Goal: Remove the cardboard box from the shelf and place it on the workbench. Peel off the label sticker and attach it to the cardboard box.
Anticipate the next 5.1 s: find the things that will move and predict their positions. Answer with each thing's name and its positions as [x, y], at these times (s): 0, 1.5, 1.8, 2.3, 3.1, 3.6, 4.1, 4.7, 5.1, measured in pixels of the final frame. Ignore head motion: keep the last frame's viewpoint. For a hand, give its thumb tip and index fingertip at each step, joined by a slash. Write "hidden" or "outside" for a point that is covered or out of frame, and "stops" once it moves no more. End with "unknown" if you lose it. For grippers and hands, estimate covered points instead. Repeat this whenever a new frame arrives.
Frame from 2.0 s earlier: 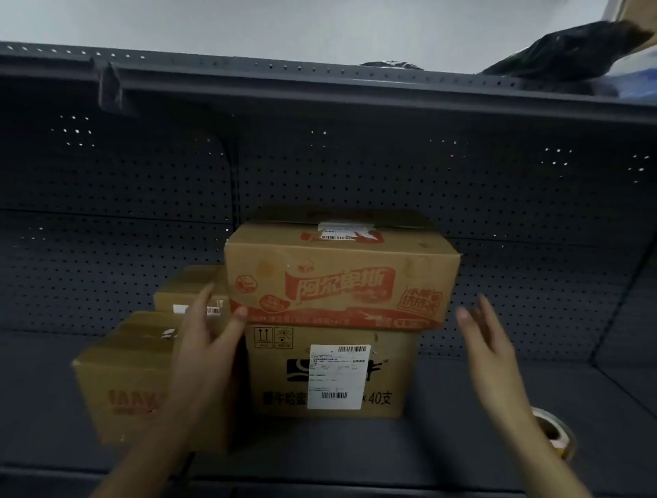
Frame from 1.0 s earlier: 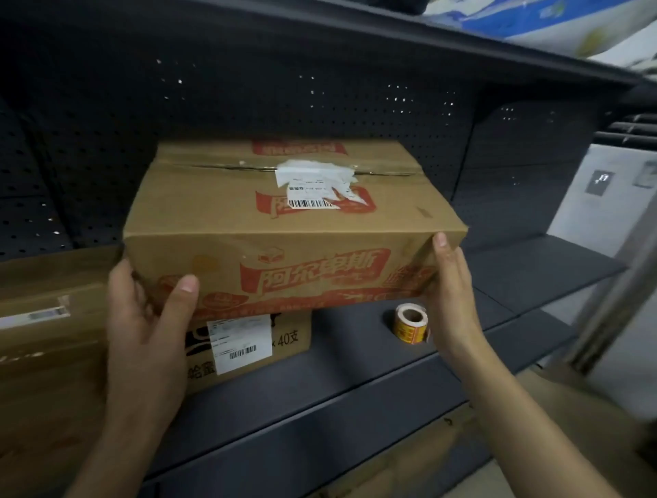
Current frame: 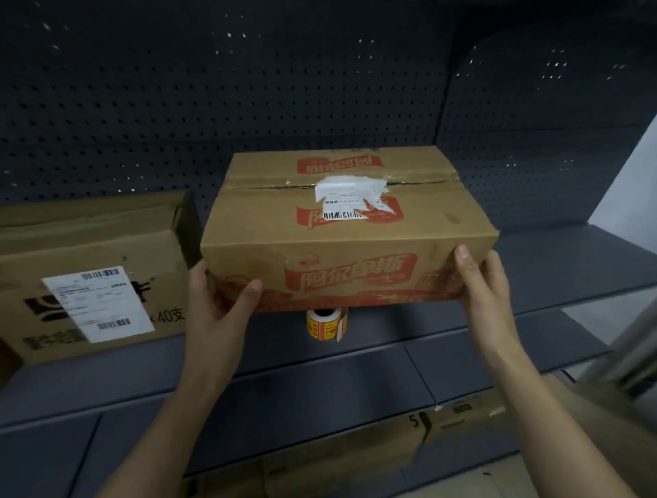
cardboard box with red print: [346, 229] [417, 224] [411, 237] [408, 244] [405, 250] stops
roll of yellow and red stickers: [326, 322] [326, 322] [326, 322] [326, 322] [326, 322] [321, 320] [317, 321] [363, 300] [405, 293]
left hand: [254, 279]/[234, 250] [364, 260]/[346, 254] [362, 268]/[343, 260] [357, 280]/[339, 273] [350, 284]/[334, 278] [327, 300]/[321, 290] [324, 330]/[326, 314] [370, 311]/[368, 300] [413, 301]/[411, 290]
right hand: [460, 246]/[452, 240] [480, 231]/[475, 230] [470, 247]/[465, 246] [467, 250]/[464, 251] [463, 261]/[457, 256] [472, 267]/[483, 254] [387, 332]/[379, 325] [392, 308]/[390, 289] [439, 291]/[429, 286]

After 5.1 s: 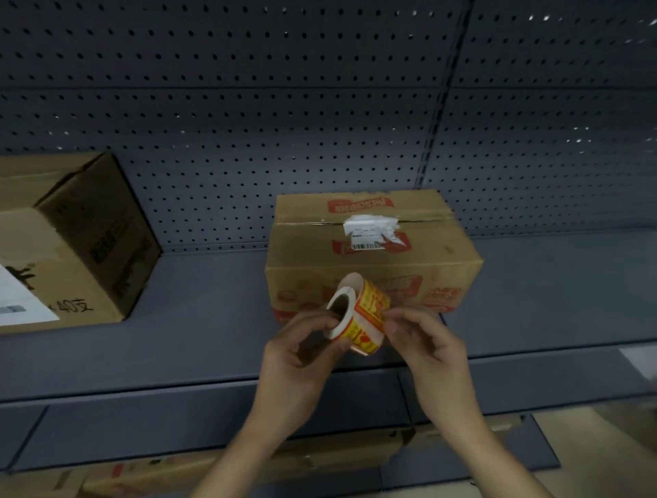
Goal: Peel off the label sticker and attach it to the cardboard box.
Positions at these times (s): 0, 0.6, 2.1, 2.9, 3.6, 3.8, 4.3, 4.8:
roll of yellow and red stickers: [357, 315] [406, 322] [415, 313] [397, 311] [445, 323] [482, 319] [500, 311] [498, 312]
yellow and red label sticker: hidden hidden hidden [451, 319] [519, 319] [553, 325] [576, 329] [555, 323]
left hand: [348, 340]/[347, 323] [403, 330]/[409, 321] [444, 336]/[437, 323] [406, 328]/[406, 306] [451, 341]/[444, 333] [488, 336]/[482, 326] [506, 327]/[499, 316] [508, 325]/[498, 317]
right hand: [389, 329]/[381, 317] [423, 340]/[422, 314] [441, 329]/[439, 321] [467, 322]/[466, 321] [541, 339]/[543, 337] [577, 345]/[578, 341] [600, 349]/[602, 345] [577, 345]/[580, 340]

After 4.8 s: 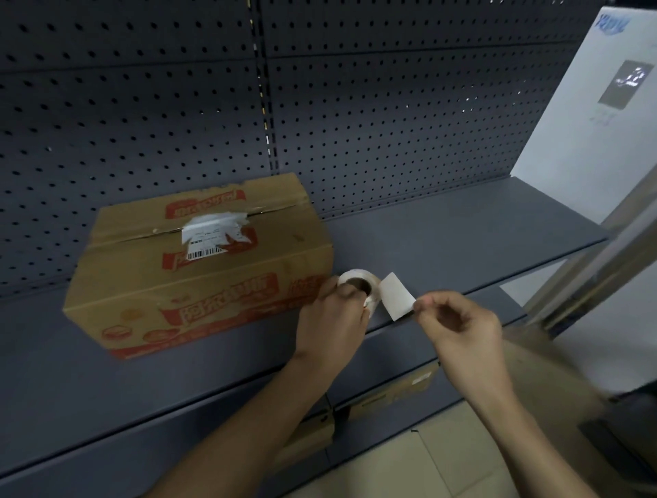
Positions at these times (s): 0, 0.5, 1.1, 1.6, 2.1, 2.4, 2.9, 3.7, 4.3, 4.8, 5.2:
roll of yellow and red stickers: [358, 293] [353, 305] stops
yellow and red label sticker: [396, 297] [338, 292] [292, 309] [324, 303] [314, 283] [311, 270] [309, 267] stops
left hand: [368, 304]/[361, 297] [308, 293]/[326, 301] [279, 309]/[289, 308] [313, 303]/[323, 300] [288, 270]/[272, 244] [297, 273]/[273, 245] [293, 264]/[272, 246] [293, 266]/[272, 245] [295, 278]/[271, 245] [295, 276]/[271, 246] [277, 272]/[271, 254]
right hand: [417, 313]/[414, 310] [360, 304]/[359, 304] [315, 332]/[315, 317] [339, 302]/[339, 309] [329, 281]/[330, 281] [325, 270]/[324, 270] [322, 265]/[320, 263] [317, 262]/[321, 230] [320, 271]/[324, 234] [319, 270]/[322, 234] [359, 262]/[358, 243]

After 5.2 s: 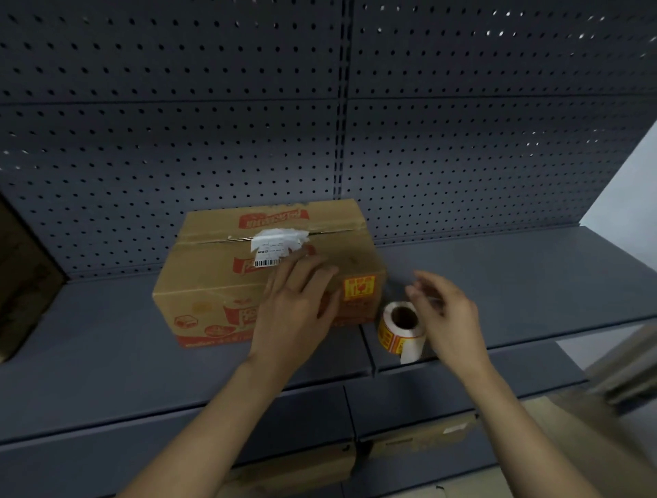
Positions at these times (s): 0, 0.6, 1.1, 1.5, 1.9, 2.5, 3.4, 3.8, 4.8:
cardboard box with red print: [270, 273] [270, 270] [249, 294] [232, 311] [233, 315] [246, 323] [194, 328] [207, 314] [213, 285]
yellow and red label sticker: [359, 287] [360, 286] [310, 348] [242, 389] [247, 399] hidden hidden hidden hidden
left hand: [332, 288]/[328, 271] [251, 278]/[232, 271] [207, 282]/[195, 290] [175, 298]/[169, 281] [267, 311]/[241, 282] [197, 342]/[215, 294] [258, 347]/[208, 294] [184, 370]/[182, 295] [382, 335]/[371, 337]
right hand: [410, 291]/[411, 272] [373, 252]/[365, 250] [325, 344]/[328, 308] [258, 407]/[275, 370] [314, 251]/[321, 228] [303, 325]/[304, 324] [281, 234]/[289, 212] [299, 266]/[311, 247] [441, 335]/[440, 317]

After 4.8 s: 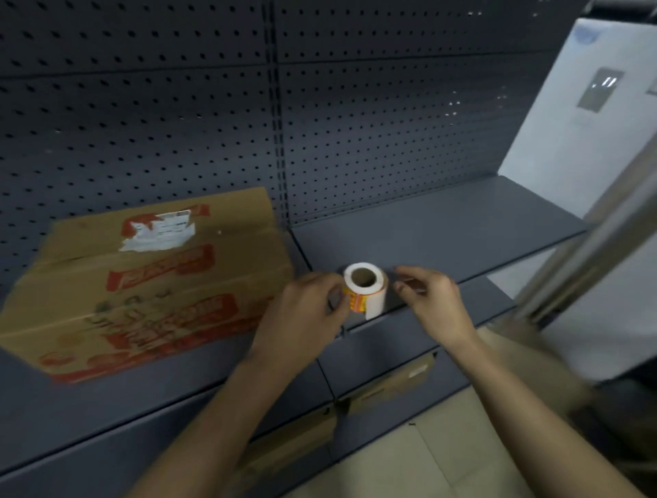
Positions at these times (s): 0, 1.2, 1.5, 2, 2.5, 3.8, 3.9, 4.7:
roll of yellow and red stickers: [364, 289] [351, 292] stops
yellow and red label sticker: hidden hidden [372, 310] [379, 306] [407, 292] [290, 301] [282, 304] [271, 293]
left hand: [347, 293]/[337, 298] [362, 310]/[362, 323] [364, 313]/[377, 312] [363, 314]/[368, 312] [348, 308]/[352, 309] [277, 302]/[274, 319] [269, 305]/[266, 323] [252, 299]/[225, 266]
right hand: [398, 286]/[394, 271] [378, 314]/[370, 303] [379, 310]/[373, 302] [391, 305]/[384, 307] [426, 296]/[420, 296] [308, 294]/[304, 289] [300, 299]/[298, 295] [287, 291]/[283, 292]

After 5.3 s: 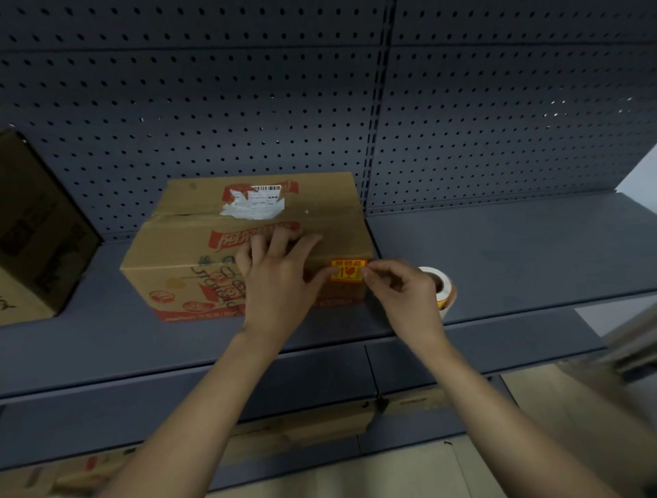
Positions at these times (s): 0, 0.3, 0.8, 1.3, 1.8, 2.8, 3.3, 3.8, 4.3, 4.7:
cardboard box with red print: [251, 246] [251, 246] [251, 246] [251, 246] [251, 246] [296, 201] [554, 223] [618, 230] [554, 219] [521, 224]
yellow and red label sticker: [348, 270] [349, 270] [347, 269] [348, 267] [348, 266] [380, 255] outside outside outside [656, 228]
left hand: [332, 267]/[313, 237] [333, 268]/[313, 240] [338, 260]/[314, 241] [333, 273]/[310, 240] [330, 271]/[310, 237] [131, 224]/[148, 259] [384, 214]/[402, 220] [546, 229]/[522, 234] [496, 223]/[494, 216] [476, 228]/[492, 205]
right hand: [364, 271]/[363, 268] [363, 272]/[367, 267] [361, 262]/[369, 245] [354, 274]/[369, 247] [352, 275]/[366, 246] [402, 224]/[397, 213] outside outside outside [633, 211]/[620, 214]

